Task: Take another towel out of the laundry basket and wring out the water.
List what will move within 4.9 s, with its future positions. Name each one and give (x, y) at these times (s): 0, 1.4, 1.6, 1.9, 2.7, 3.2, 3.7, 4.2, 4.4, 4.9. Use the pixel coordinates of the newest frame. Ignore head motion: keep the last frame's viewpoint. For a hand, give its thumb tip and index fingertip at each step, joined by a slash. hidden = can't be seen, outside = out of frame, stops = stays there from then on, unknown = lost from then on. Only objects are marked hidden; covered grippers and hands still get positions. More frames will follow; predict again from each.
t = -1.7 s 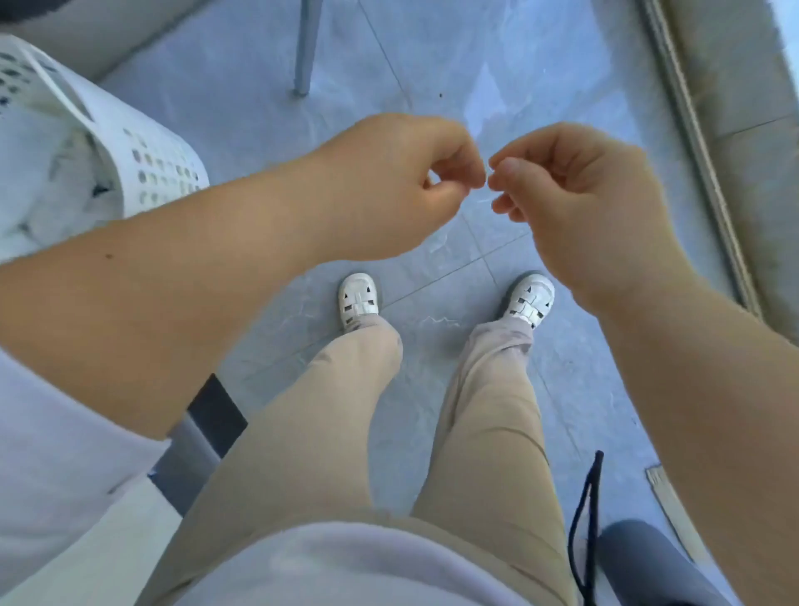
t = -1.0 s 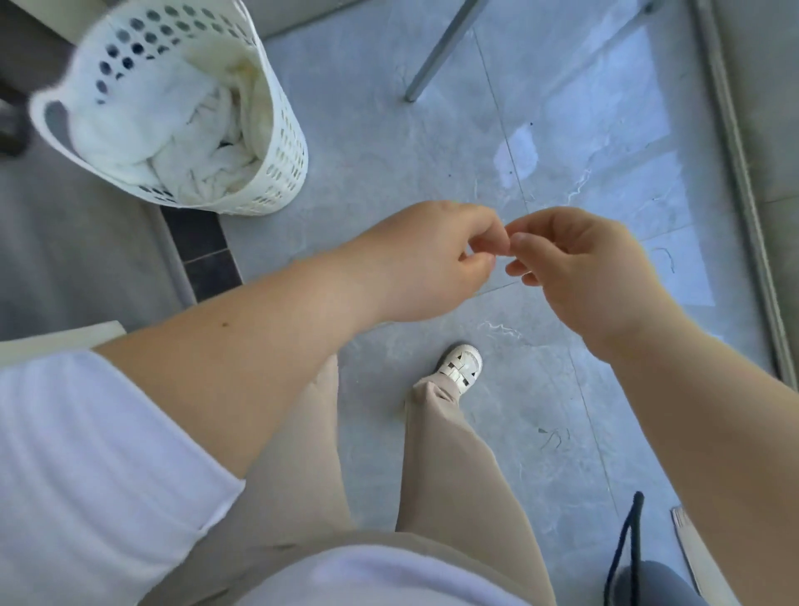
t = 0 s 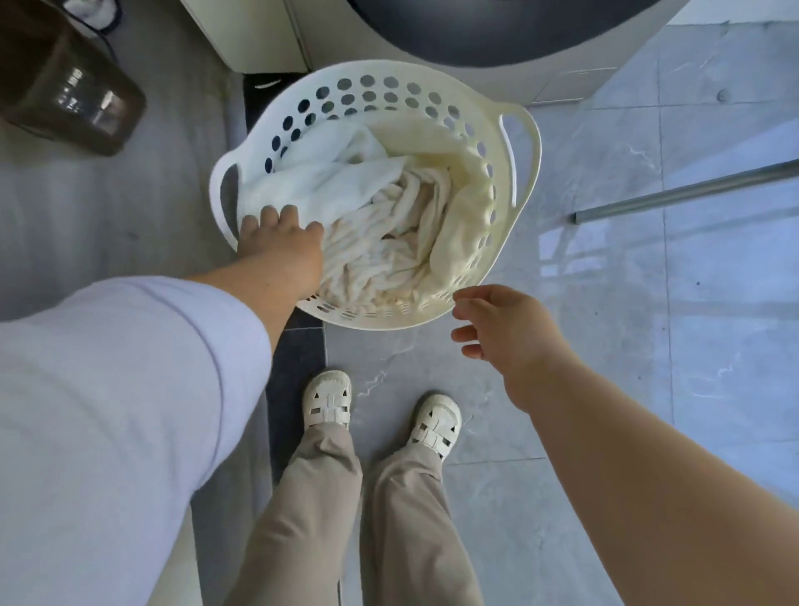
smooth cream towel with elephant motif: (331, 181) outside hidden hidden hidden hidden hidden hidden hidden hidden

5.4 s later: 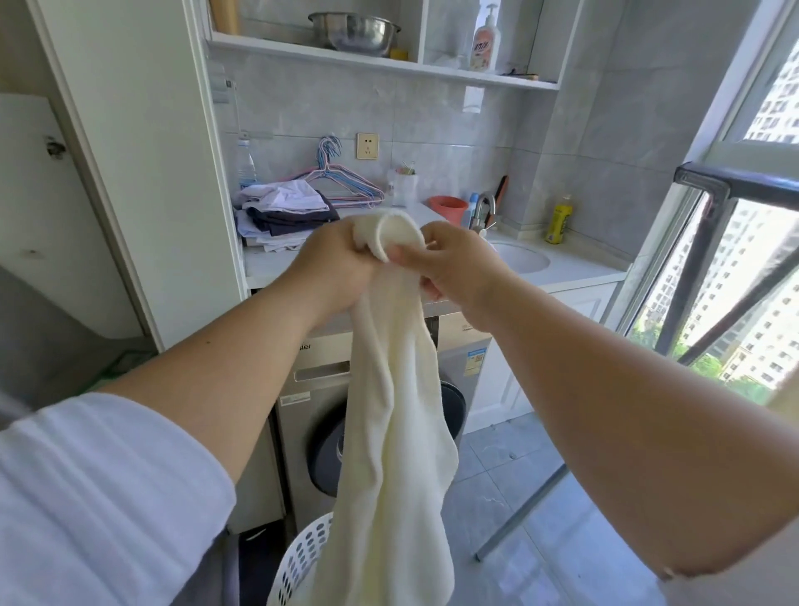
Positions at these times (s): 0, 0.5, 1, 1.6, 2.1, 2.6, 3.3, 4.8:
smooth cream towel with elephant motif: (393, 425) (371, 378) (381, 419) (348, 402) (343, 418) (342, 402) (484, 343) outside
left hand: (395, 248)/(404, 231) (299, 185)/(290, 181) (400, 255)/(398, 248) (377, 229)/(390, 230) (401, 273)/(391, 264) (399, 297)/(396, 278) (474, 426)/(470, 410) unknown
right hand: (383, 253)/(407, 259) (442, 357)/(454, 352) (404, 279)/(406, 279) (378, 219)/(374, 217) (340, 270)/(339, 270) (330, 215)/(348, 178) (569, 115)/(610, 66) unknown

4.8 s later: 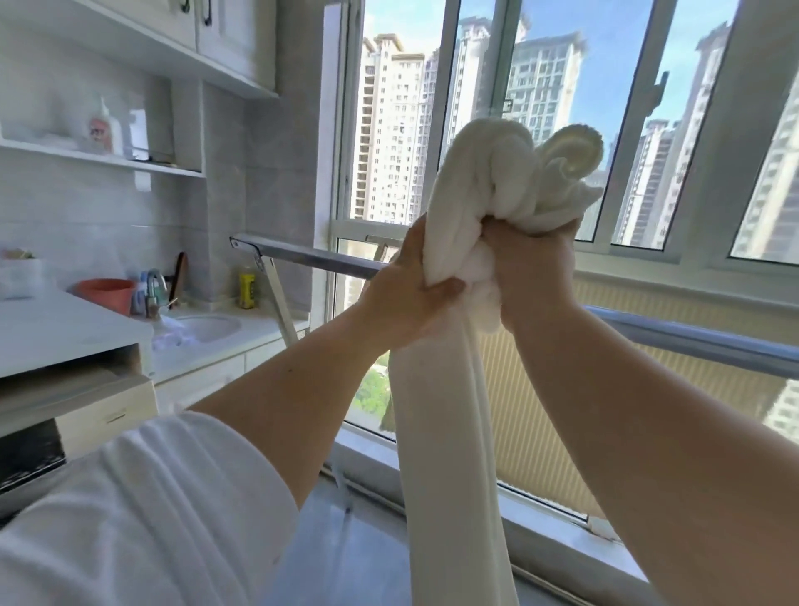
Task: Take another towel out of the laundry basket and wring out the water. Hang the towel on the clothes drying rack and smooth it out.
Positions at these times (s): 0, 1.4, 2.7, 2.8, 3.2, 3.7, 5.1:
smooth cream towel with elephant motif: (443, 369) (313, 327) (309, 301) (307, 303) (296, 306) (288, 315) (303, 328)
left hand: (457, 276)/(434, 203) (337, 232)/(332, 235) (305, 209)/(310, 199) (311, 206)/(320, 201) (303, 205)/(314, 214) (240, 204)/(245, 208) (269, 218)/(267, 215)
right hand: (479, 218)/(535, 194) (353, 220)/(354, 231) (369, 211)/(360, 215) (369, 208)/(360, 208) (301, 204)/(290, 200) (308, 248)/(306, 241) (305, 248)/(320, 244)

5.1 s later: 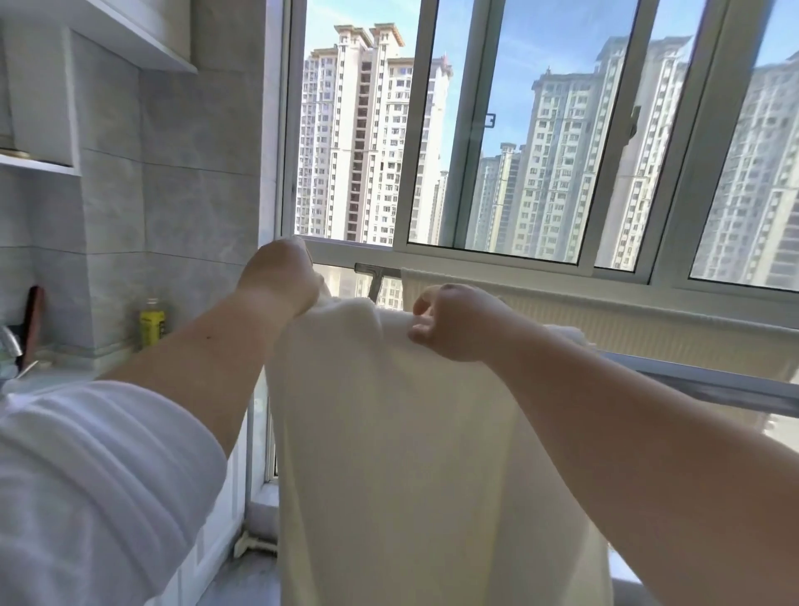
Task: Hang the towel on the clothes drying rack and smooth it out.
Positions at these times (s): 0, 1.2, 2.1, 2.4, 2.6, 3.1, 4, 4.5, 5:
smooth cream towel with elephant motif: (418, 456) (391, 450) (336, 397) (288, 408) (262, 429) (328, 540) (346, 488) (325, 500) (351, 506)
left hand: (315, 269)/(304, 262) (252, 274)/(256, 280) (638, 399)/(589, 357) (578, 396)/(560, 365) (587, 407)/(573, 394) (570, 410)/(533, 394) (671, 352)/(640, 358) (672, 443)/(692, 436) (701, 330)/(730, 325)
right hand: (410, 323)/(417, 311) (442, 301)/(437, 307) (609, 319)/(593, 327) (631, 439)/(628, 457) (611, 421)/(592, 413) (574, 378)/(585, 385) (637, 349)/(601, 303) (590, 370)/(608, 374) (709, 341)/(677, 319)

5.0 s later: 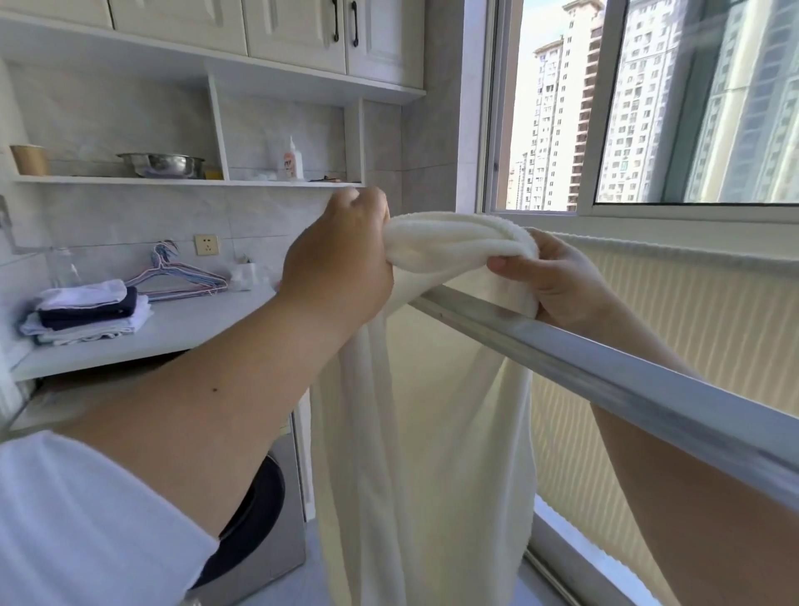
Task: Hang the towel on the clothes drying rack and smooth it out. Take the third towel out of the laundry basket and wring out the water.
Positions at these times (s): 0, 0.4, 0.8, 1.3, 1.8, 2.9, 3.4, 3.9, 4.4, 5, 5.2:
smooth cream towel with elephant motif: (424, 425) (449, 424) (444, 440) (442, 495) (441, 488) (452, 431) stops
left hand: (374, 237)/(380, 229) (463, 240)/(441, 255) (546, 319)/(502, 301) (542, 386)/(534, 394) (508, 389)/(491, 402) (149, 497)/(180, 474) (42, 502)/(58, 493) (67, 534)/(72, 533) (83, 584)/(88, 589) outside outside
right hand: (493, 266)/(487, 242) (531, 287)/(506, 257) (613, 290)/(585, 264) (639, 379)/(583, 344) (553, 371)/(534, 362) (311, 482)/(287, 496) (155, 484)/(150, 490) (148, 503)/(151, 513) (130, 567)/(122, 575) outside outside

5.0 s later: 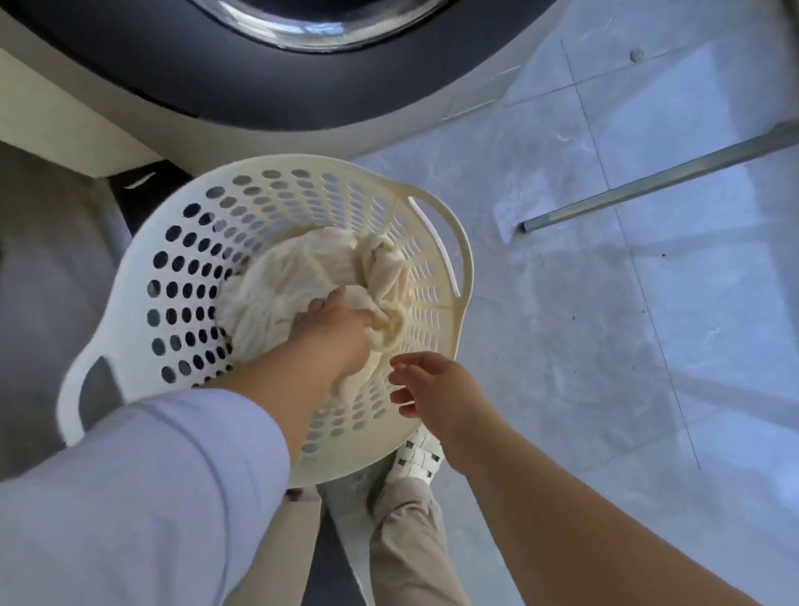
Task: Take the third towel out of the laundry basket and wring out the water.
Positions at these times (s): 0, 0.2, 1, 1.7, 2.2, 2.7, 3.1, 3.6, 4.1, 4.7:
left hand: (360, 331)/(372, 309) (346, 325)/(352, 303) unknown
right hand: (401, 370)/(388, 366) (401, 375)/(389, 368) (569, 480)/(524, 375) unknown

